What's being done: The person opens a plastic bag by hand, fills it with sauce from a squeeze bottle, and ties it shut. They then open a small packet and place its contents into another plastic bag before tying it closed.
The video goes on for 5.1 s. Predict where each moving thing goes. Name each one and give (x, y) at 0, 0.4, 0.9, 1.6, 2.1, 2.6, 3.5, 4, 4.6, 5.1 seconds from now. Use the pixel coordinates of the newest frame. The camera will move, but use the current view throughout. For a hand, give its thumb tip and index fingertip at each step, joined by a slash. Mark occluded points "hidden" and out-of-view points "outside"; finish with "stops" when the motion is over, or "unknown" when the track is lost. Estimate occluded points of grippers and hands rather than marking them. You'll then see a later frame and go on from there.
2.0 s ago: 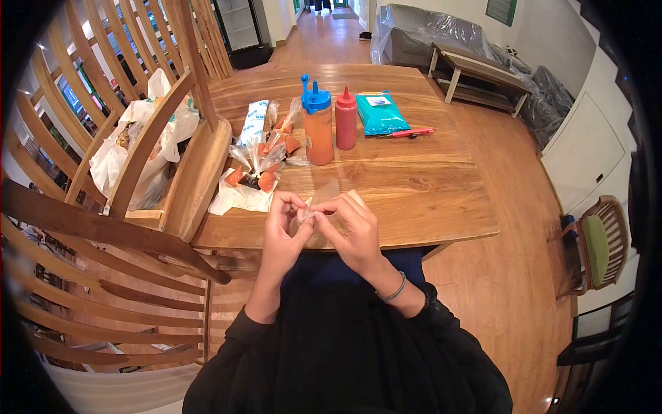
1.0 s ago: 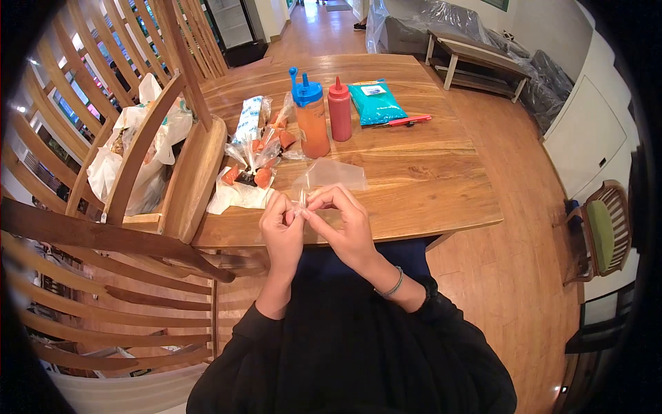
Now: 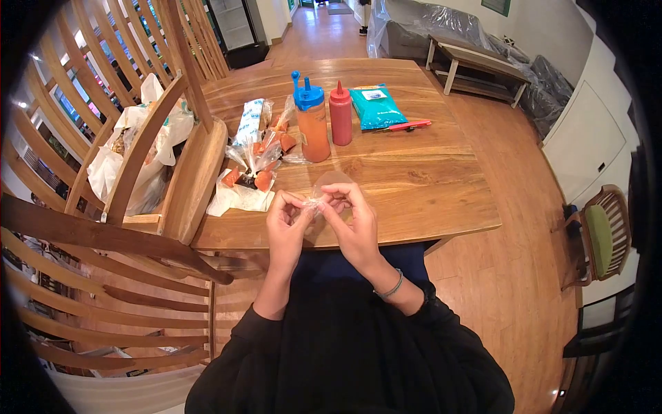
small clear plastic bag: (324, 194) (335, 193) (332, 191) (325, 187) (324, 198) (323, 211) (318, 189) (302, 204) (307, 202) (319, 212)
left hand: (313, 205)/(302, 206) (320, 223)/(306, 208) (319, 208)/(311, 203) (315, 198)/(305, 193) (323, 197)/(312, 185) (324, 210)/(312, 195) (314, 210)/(306, 175) (301, 196)/(296, 185) (313, 201)/(300, 205) (326, 211)/(325, 199)
right hand: (323, 204)/(327, 191) (356, 183)/(369, 180) (328, 208)/(338, 196) (313, 223)/(319, 214) (328, 204)/(333, 191) (336, 202)/(331, 195) (321, 208)/(320, 199) (306, 232)/(302, 226) (317, 210)/(321, 190) (337, 197)/(348, 169)

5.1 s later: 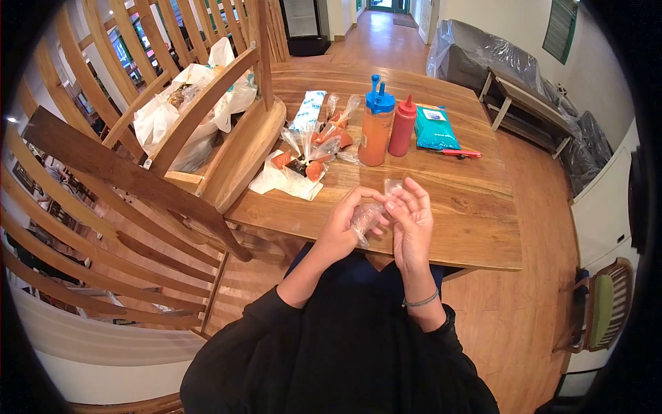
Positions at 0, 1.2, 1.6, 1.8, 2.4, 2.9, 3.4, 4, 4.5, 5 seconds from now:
small clear plastic bag: (369, 214) (368, 216) (369, 216) (370, 222) (370, 207) (353, 209) (350, 209) (345, 208) (346, 214) (356, 214)
left hand: (377, 215)/(380, 203) (370, 214)/(370, 210) (371, 213)/(370, 215) (373, 216)/(366, 230) (370, 214)/(366, 231) (364, 202)/(357, 196) (354, 196)/(339, 178) (354, 196)/(341, 177) (351, 197)/(338, 188) (360, 201)/(354, 191)
right hand: (390, 204)/(405, 181) (392, 201)/(391, 194) (393, 202)/(394, 195) (388, 204)/(388, 195) (369, 217)/(365, 208) (358, 219)/(353, 209) (364, 217)/(373, 202) (358, 216)/(360, 213) (361, 219)/(365, 212) (383, 205)/(383, 203)

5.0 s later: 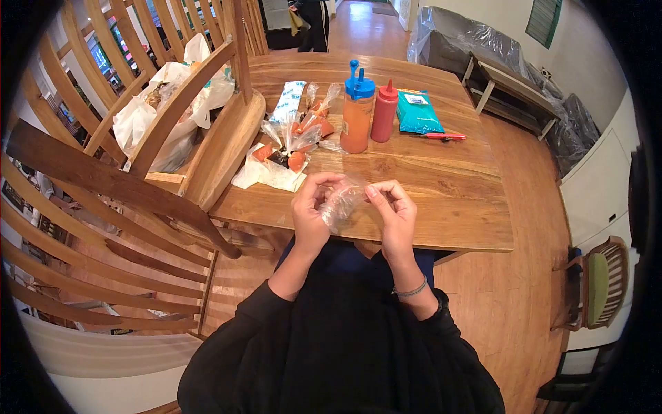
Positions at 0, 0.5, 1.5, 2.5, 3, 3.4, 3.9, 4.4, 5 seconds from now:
small clear plastic bag: (340, 202) (340, 200) (353, 184) (356, 194) (368, 191) (357, 188) (344, 187) (327, 191) (323, 191)
left hand: (344, 189)/(338, 179) (338, 188)/(333, 180) (345, 186)/(344, 178) (346, 194)/(338, 185) (369, 204)/(357, 186) (360, 197)/(343, 173) (343, 192)/(335, 173) (321, 185)/(315, 179) (318, 185)/(320, 182)
right hand: (367, 191)/(367, 189) (367, 192)/(367, 192) (361, 201)/(373, 183) (354, 204)/(358, 199) (375, 190)/(387, 188) (363, 195)/(375, 186) (363, 201)/(357, 195) (352, 205)/(340, 198) (380, 123)/(340, 123)

